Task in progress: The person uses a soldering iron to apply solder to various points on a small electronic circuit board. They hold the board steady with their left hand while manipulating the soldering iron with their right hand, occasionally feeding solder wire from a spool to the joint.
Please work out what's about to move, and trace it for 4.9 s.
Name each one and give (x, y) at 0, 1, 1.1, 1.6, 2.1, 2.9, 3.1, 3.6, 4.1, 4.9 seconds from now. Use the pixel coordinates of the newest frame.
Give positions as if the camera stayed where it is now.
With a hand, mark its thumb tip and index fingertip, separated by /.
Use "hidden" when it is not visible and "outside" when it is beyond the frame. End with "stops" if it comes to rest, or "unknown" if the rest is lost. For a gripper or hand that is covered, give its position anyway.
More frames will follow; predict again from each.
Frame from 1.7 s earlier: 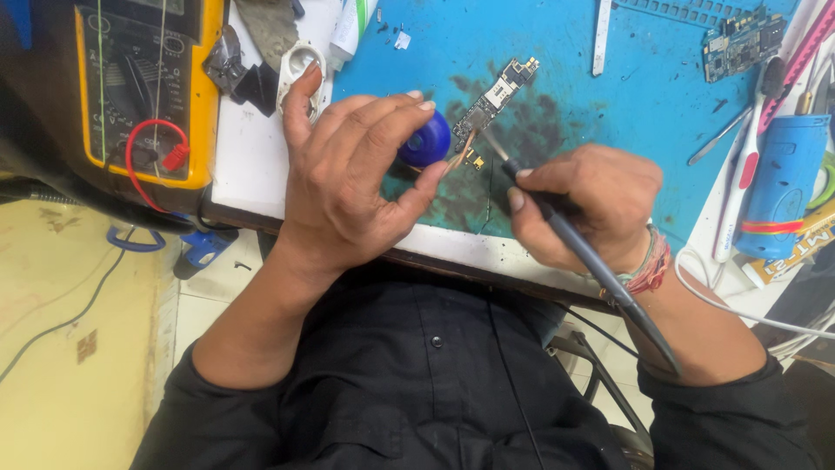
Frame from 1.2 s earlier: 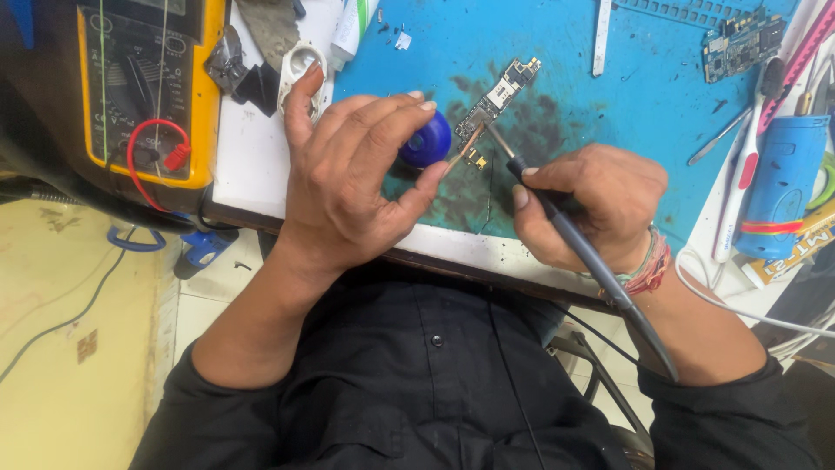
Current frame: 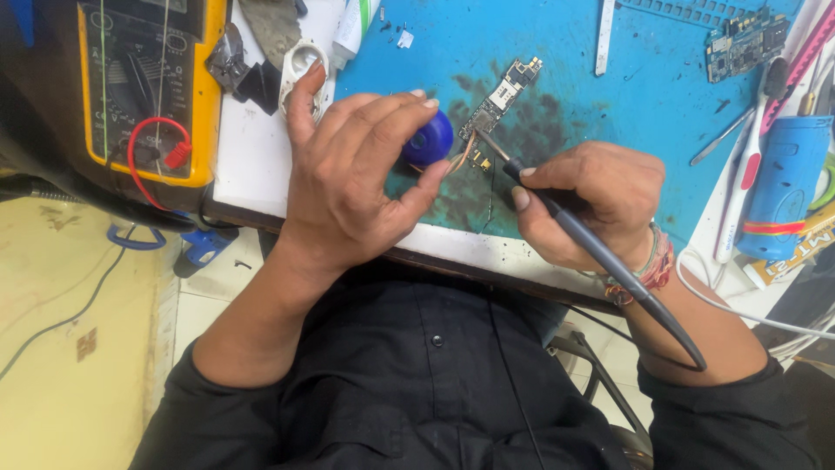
grey and black soldering iron: (581, 234) (582, 228) (580, 226) (577, 223) (578, 226) (572, 219) (574, 222) (577, 227) stops
blue spool of copper solder wick: (427, 137) (439, 146) (440, 147) (424, 133) (420, 127) (417, 122) stops
left hand: (446, 166)/(429, 108) (464, 160)/(449, 127) (463, 159)/(448, 120) (451, 166)/(452, 157) (450, 166)/(447, 134) (457, 162)/(440, 136) stops
right hand: (522, 186)/(535, 176) (518, 182)/(536, 169) (516, 180)/(534, 167) (516, 177)/(533, 164) (516, 181)/(533, 166) (512, 176)/(533, 159) (513, 177)/(534, 160) (514, 179)/(535, 164) stops

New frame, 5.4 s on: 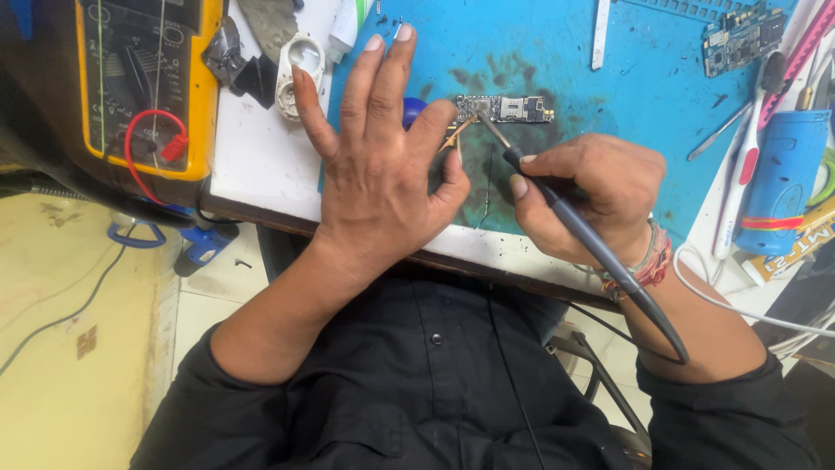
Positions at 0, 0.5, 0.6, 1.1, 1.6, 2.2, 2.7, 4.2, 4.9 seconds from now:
left hand: (449, 153)/(436, 129) (453, 153)/(438, 127) (451, 152)/(437, 128) (454, 152)/(438, 128) (457, 154)/(441, 127) (469, 167)/(446, 134) stops

